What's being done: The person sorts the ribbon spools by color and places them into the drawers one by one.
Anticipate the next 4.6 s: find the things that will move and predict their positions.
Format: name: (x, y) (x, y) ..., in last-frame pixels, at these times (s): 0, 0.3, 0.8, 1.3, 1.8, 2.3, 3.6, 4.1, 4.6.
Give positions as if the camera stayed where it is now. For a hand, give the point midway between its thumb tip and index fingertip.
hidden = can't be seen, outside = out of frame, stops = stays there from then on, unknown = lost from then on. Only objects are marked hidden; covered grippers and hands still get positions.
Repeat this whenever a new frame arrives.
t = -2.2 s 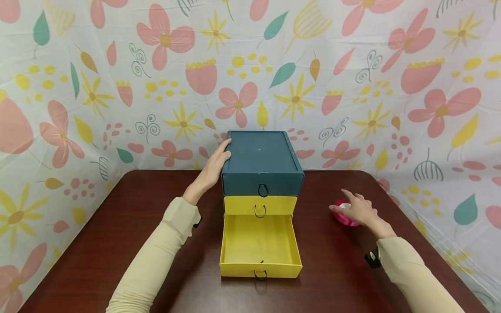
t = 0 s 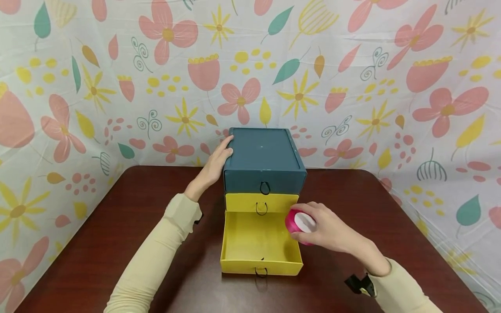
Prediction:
pink ribbon spool: (301, 224) (283, 231) (266, 235) (260, 236) (260, 234) (262, 232) (262, 232) (263, 231) (263, 224)
right hand: (299, 224) (282, 231) (266, 237) (259, 236) (259, 235) (261, 253) (258, 276) (261, 275) (263, 262)

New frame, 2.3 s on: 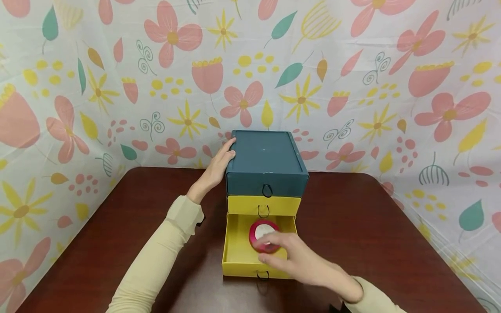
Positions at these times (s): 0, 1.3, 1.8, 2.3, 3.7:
yellow drawer with black loop handle: (263, 250) (263, 250) (264, 248) (264, 242) (262, 226)
right hand: (263, 256) (261, 279) (263, 277) (265, 265) (263, 235)

